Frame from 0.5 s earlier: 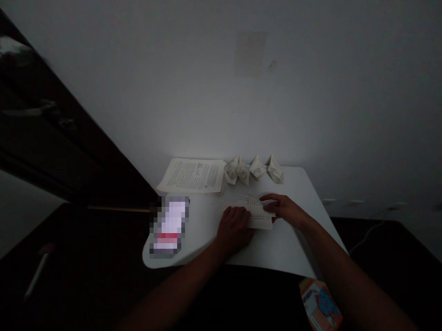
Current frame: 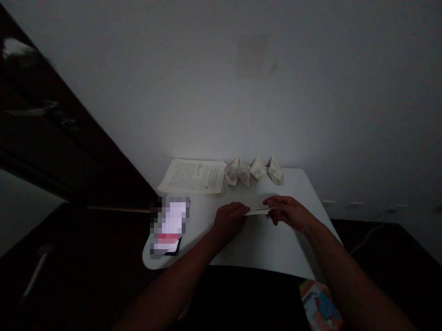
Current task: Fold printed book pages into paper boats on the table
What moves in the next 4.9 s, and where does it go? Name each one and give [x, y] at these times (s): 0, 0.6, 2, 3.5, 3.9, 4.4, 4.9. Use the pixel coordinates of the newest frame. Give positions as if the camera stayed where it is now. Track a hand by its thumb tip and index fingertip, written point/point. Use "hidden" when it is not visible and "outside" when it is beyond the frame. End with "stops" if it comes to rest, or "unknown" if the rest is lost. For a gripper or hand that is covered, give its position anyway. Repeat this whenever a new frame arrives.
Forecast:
folded printed book page: [254, 211] [254, 206] [246, 212] [246, 207] stops
left hand: [245, 215]/[249, 212] [247, 208]/[240, 214] [243, 239]/[248, 227] [232, 215]/[235, 215] [234, 212]/[234, 213] [234, 210]/[234, 208] [235, 216]/[238, 215]
right hand: [269, 203]/[264, 205] [266, 202]/[269, 207] [257, 236]/[253, 228] [250, 221]/[249, 221] [245, 217]/[242, 218] [246, 217]/[241, 216] [245, 218]/[239, 211]

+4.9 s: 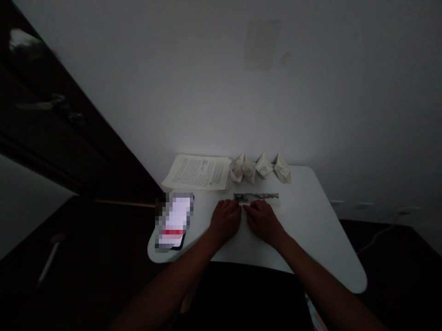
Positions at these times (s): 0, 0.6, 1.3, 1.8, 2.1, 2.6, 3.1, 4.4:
left hand: [240, 213]/[242, 211] [245, 225]/[245, 211] [235, 219]/[237, 206] [231, 223]/[235, 207] stops
right hand: [249, 215]/[243, 207] [248, 213]/[243, 207] [241, 206]/[244, 209] [237, 202]/[243, 207] [244, 209]/[243, 208] [240, 206]/[246, 210] stops

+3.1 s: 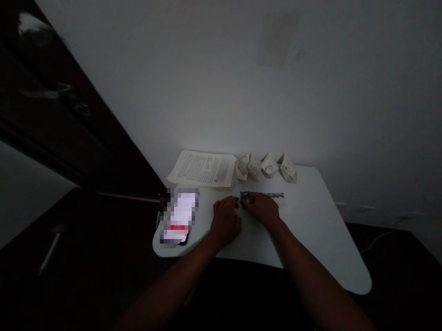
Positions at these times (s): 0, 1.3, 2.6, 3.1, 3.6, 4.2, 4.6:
folded printed book page: [256, 200] [257, 200] [260, 211] [262, 209] [265, 208] [267, 204] [266, 202]
left hand: [234, 218]/[240, 203] [236, 217]/[243, 204] [246, 221]/[250, 211] [263, 229]/[254, 208] [262, 226]/[253, 209] [272, 227]/[271, 221] [278, 220]/[274, 221]
right hand: [242, 200]/[250, 204] [243, 202]/[250, 205] [275, 203]/[271, 200] [295, 211]/[290, 207] [290, 217]/[287, 203] [285, 220]/[281, 215] [283, 219]/[279, 215]

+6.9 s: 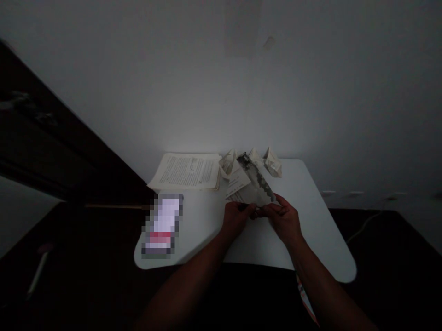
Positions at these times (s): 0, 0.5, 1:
right hand: [265, 208]/[268, 194] [261, 211]/[263, 214] [262, 209]/[263, 217]

